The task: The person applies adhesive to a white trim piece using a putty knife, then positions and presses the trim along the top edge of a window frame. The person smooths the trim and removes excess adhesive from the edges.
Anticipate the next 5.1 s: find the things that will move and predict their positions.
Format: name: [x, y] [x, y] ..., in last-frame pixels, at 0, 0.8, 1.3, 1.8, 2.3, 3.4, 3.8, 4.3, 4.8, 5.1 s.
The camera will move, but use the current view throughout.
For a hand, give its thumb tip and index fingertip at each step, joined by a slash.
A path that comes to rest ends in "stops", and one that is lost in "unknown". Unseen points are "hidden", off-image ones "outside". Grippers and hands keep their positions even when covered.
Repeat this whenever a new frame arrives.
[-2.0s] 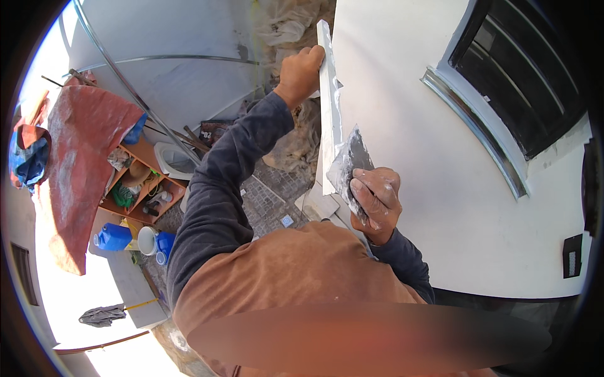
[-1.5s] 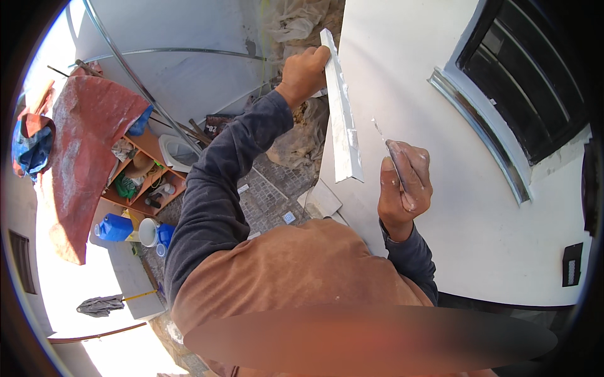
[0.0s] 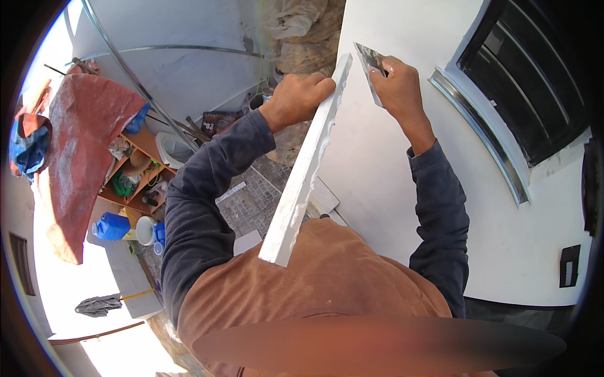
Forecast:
long white trim strip: [311, 151] [322, 146] [313, 133] [335, 136] [344, 131] [339, 132] [332, 127] [313, 117] [324, 111] [332, 101]
smeared metal putty knife: [371, 72] [362, 85] [363, 95] [388, 98] [388, 103] [393, 154] [379, 130] [368, 134] [367, 145] [334, 177]
metal putty knife with adhesive blob: hidden hidden hidden hidden [328, 102] hidden hidden [337, 95] [338, 88] hidden
left hand: [326, 99]/[328, 89] [334, 93]/[331, 83] [330, 85]/[325, 75] [336, 86]/[340, 77] [339, 81]/[339, 71] [344, 87]/[338, 77] [339, 83]/[332, 73] [330, 76]/[323, 69] [329, 69]/[322, 61] [332, 69]/[324, 60]
right hand: [373, 73]/[371, 68] [370, 83]/[369, 78] [372, 111]/[364, 89] [395, 94]/[389, 86] [393, 111]/[384, 93] [401, 160]/[394, 141] [387, 144]/[381, 122] [381, 136]/[380, 122] [380, 160]/[382, 137] [365, 189]/[351, 176]

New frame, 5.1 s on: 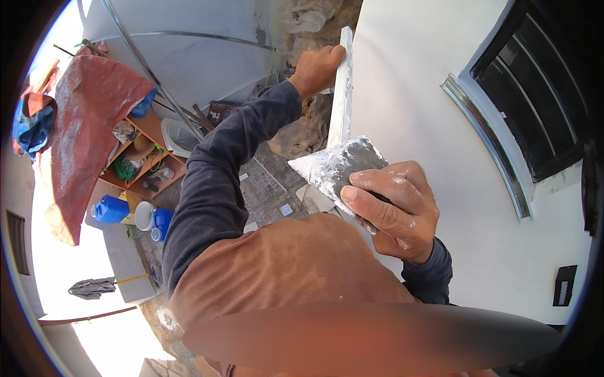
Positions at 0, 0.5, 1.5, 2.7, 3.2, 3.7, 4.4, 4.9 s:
long white trim strip: [343, 99] [342, 101] [314, 122] [300, 116] [298, 114] [302, 75] hidden hidden
smeared metal putty knife: [342, 175] [375, 161] [409, 89] [380, 102] [383, 92] [428, 127] hidden hidden
metal putty knife with adhesive blob: hidden hidden [352, 106] [348, 106] [348, 107] [345, 84] hidden hidden
left hand: [345, 66]/[338, 57] [343, 66]/[335, 57] [356, 83]/[351, 77] [350, 79]/[345, 74] [351, 79]/[345, 77] [355, 46]/[352, 46] unknown
right hand: [372, 190]/[359, 175] [383, 182]/[378, 165] [419, 107]/[413, 85] [390, 124]/[384, 99] [392, 116]/[386, 92] [445, 128]/[457, 114] unknown

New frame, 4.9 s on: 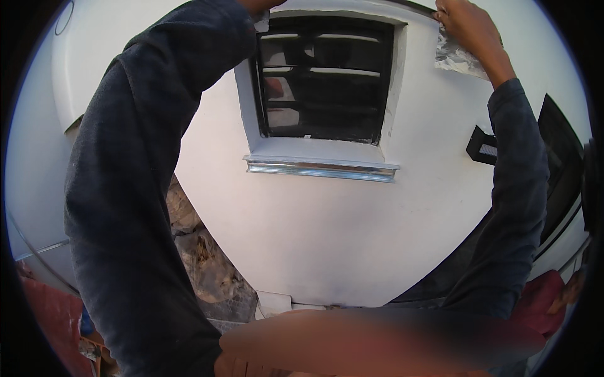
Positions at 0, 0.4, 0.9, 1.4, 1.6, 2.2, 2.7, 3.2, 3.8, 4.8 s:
long white trim strip: [363, 4] [339, 4] [318, 4] [322, 7] [316, 7] [315, 7] [318, 5] [312, 7] [313, 6] [305, 10]
smeared metal putty knife: [459, 54] [458, 52] [460, 61] [462, 59] [463, 58] [462, 57] [459, 60] [456, 62] [458, 62] [445, 85]
metal putty knife with adhesive blob: [261, 22] [229, 33] [180, 67] [192, 54] [190, 52] [190, 53] [196, 52] [191, 56] stops
left hand: outside outside [190, 20]/[195, 14] [204, 15]/[203, 17] [208, 14]/[205, 14] [210, 16]/[204, 16] [212, 17]/[206, 17] [209, 15]/[205, 14] [206, 18]/[206, 15] [203, 20]/[203, 12]
right hand: [442, 10]/[452, 15] [440, 9]/[437, 1] [441, 15]/[445, 13] [441, 16]/[449, 17] [448, 24]/[458, 26] [444, 22]/[452, 24] [439, 20]/[441, 17] [439, 20]/[440, 19] [436, 19]/[437, 15] [440, 41]/[426, 23]

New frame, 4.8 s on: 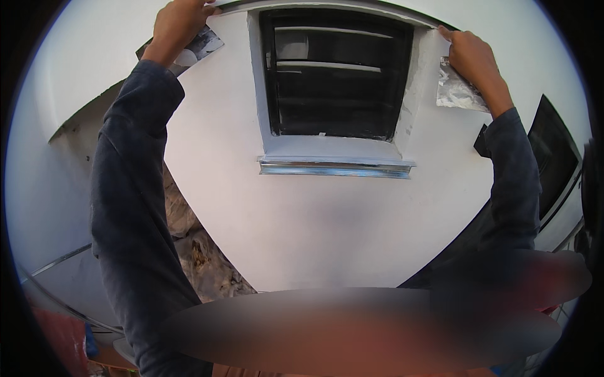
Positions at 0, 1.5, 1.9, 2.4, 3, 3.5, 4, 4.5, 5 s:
long white trim strip: [330, 3] [234, 11] [234, 10] [282, 0] outside stops
smeared metal putty knife: [460, 87] [463, 80] [457, 76] [455, 76] [454, 75] [454, 76] [454, 77] [440, 91] [425, 91]
metal putty knife with adhesive blob: [193, 50] [191, 67] [183, 57] [187, 56] [185, 59] [188, 64] [189, 64] [190, 69] [191, 71]
left hand: [211, 6]/outside [217, 19]/[216, 15] [215, 15]/[219, 11] [211, 11]/[228, 3] [210, 17]/[222, 11] [196, 27]/[223, 11] [197, 26]/[222, 10] [194, 31]/[227, 9] [195, 29]/[229, 6]
right hand: [457, 45]/[443, 27] [454, 34]/[452, 22] [450, 31]/[450, 21] unknown

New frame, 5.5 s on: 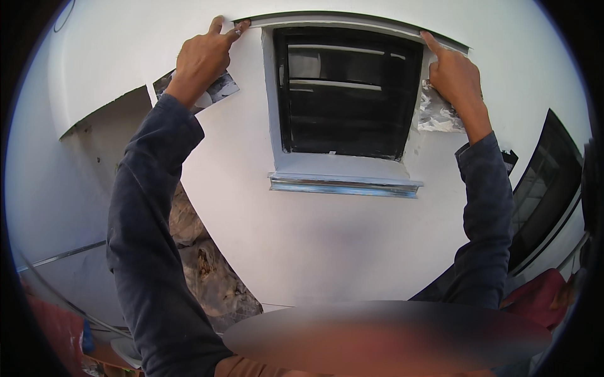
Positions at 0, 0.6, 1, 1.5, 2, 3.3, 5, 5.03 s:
long white trim strip: [354, 18] [354, 18] [351, 18] [367, 19] [362, 18] [357, 21] stops
smeared metal putty knife: [439, 108] [439, 110] [440, 109] [438, 111] [433, 111] [357, 296] [468, 97] [468, 97]
metal putty knife with adhesive blob: [208, 90] [210, 91] [222, 89] [246, 265] [279, 320] [266, 242] [236, 96] [237, 96]
left hand: [211, 45]/[244, 21] [213, 47]/[246, 22] [222, 37]/[241, 17] [230, 236]/[239, 244] [260, 310]/[270, 309] [251, 223]/[260, 220] [238, 60]/[240, 28] [238, 60]/[240, 28]
right hand: [440, 63]/[426, 36] [441, 66]/[426, 34] [442, 64]/[423, 31] [439, 66]/[422, 32] [436, 67]/[424, 32] [349, 273]/[347, 261] [463, 54]/[466, 50] [463, 53]/[466, 50]

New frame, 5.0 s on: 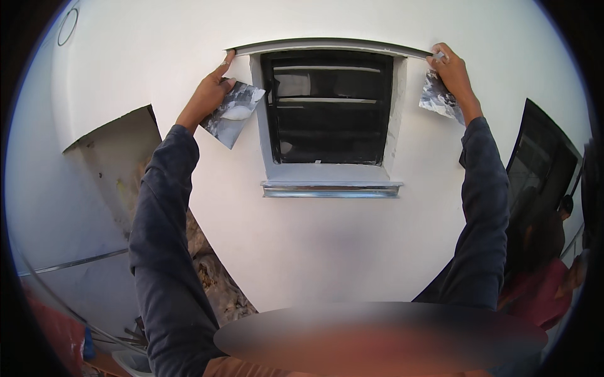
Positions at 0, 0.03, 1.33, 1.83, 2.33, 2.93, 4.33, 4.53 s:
long white trim strip: [332, 43] [332, 43] [334, 40] [335, 37] [336, 38] [333, 36] [336, 32] [338, 26]
smeared metal putty knife: [440, 97] [440, 97] [439, 93] [412, 81] [411, 80] [411, 74] [383, 256] [354, 302]
metal putty knife with adhesive blob: [231, 111] [232, 111] [228, 107] [215, 105] [219, 104] [223, 103] stops
left hand: [232, 80]/[233, 52] [232, 80]/[233, 51] [228, 76]/[231, 50] [216, 76]/[229, 53] [220, 75]/[236, 51] [228, 73]/[247, 51] [234, 69]/[257, 45] [232, 63]/[255, 42]
right hand: [431, 58]/[435, 53] [431, 57]/[435, 53] [426, 56]/[433, 48] [414, 54]/[420, 45] [411, 54]/[425, 48] [411, 52]/[426, 51] [376, 218]/[375, 224] [345, 277]/[348, 283]

